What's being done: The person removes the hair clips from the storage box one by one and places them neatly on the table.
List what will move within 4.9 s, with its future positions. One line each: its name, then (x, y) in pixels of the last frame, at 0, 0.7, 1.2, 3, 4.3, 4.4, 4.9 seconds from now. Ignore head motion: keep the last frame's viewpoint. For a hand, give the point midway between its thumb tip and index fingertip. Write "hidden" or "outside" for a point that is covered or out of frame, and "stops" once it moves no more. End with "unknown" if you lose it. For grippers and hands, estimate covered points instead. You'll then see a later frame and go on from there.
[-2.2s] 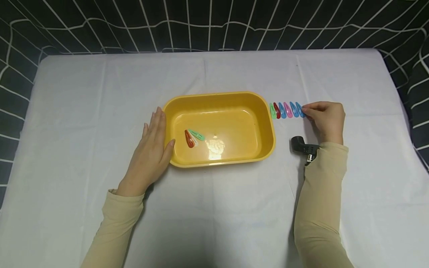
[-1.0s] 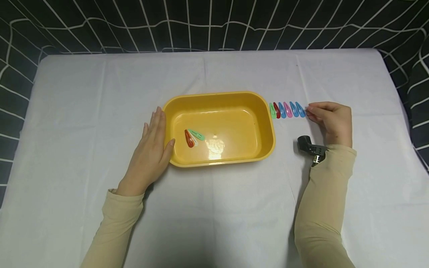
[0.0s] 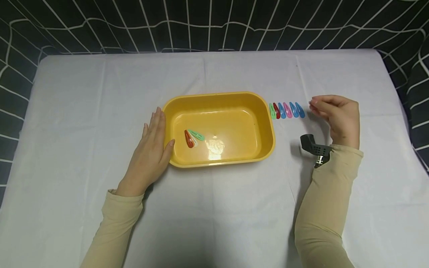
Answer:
right hand: (311, 103) (310, 101) (307, 99) (278, 103) (224, 114) (219, 115) (210, 117)

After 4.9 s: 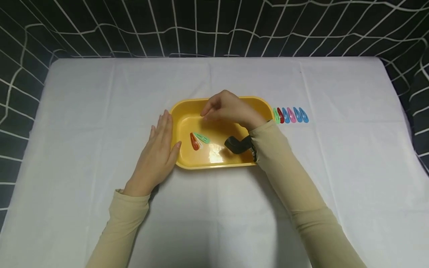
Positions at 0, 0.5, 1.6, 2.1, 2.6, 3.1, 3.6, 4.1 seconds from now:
green hair clip: (202, 138) (202, 138) (202, 138) (204, 138) (204, 137) (203, 132) (210, 125) (217, 122)
right hand: (215, 120) (212, 130) (213, 138) (215, 138) (215, 137) (214, 132) (220, 124) (228, 123)

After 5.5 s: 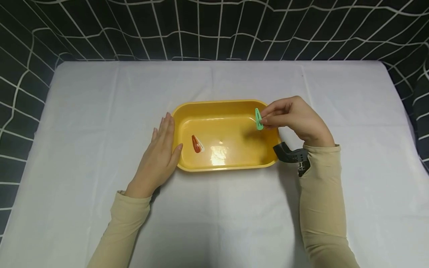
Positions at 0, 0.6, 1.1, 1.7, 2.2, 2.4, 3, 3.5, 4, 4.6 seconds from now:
green hair clip: (259, 119) (268, 118) (279, 115) (287, 113) (295, 111) (298, 112) (303, 111) (306, 111) (310, 111) (315, 115)
right hand: (266, 121) (274, 121) (284, 118) (291, 117) (298, 115) (301, 114) (305, 113) (308, 113) (312, 114) (318, 117)

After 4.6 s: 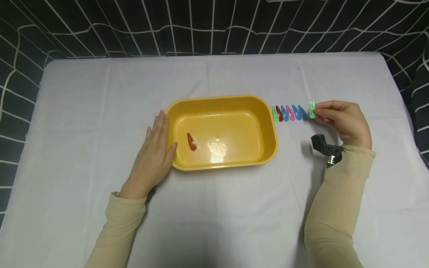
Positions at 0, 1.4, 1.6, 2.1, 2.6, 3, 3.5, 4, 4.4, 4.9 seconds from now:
right hand: (315, 112) (311, 115) (308, 116) (308, 116) (308, 115) (309, 115) (311, 114) (314, 111) (313, 106) (314, 101)

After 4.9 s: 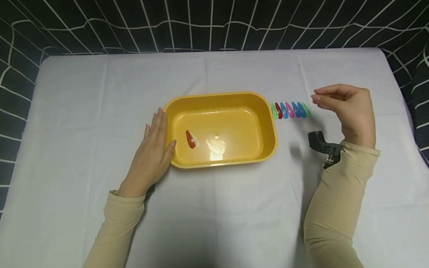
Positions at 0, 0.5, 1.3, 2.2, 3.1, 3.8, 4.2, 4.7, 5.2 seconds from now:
right hand: (314, 98) (309, 97) (285, 104) (256, 115) (213, 124) (206, 136) (205, 140) (205, 138) (208, 135)

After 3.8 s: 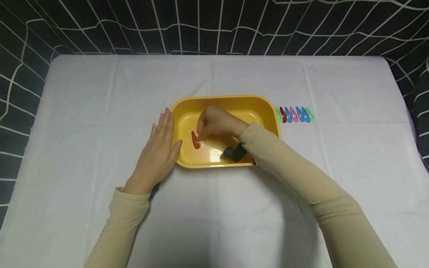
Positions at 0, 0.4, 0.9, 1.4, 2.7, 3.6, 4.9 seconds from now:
white hair clip: (200, 141) (200, 142) (199, 139) (203, 137) (222, 122) (239, 118) (266, 110)
right hand: (211, 137) (209, 141) (210, 139) (213, 136) (233, 123) (249, 120) (273, 113)

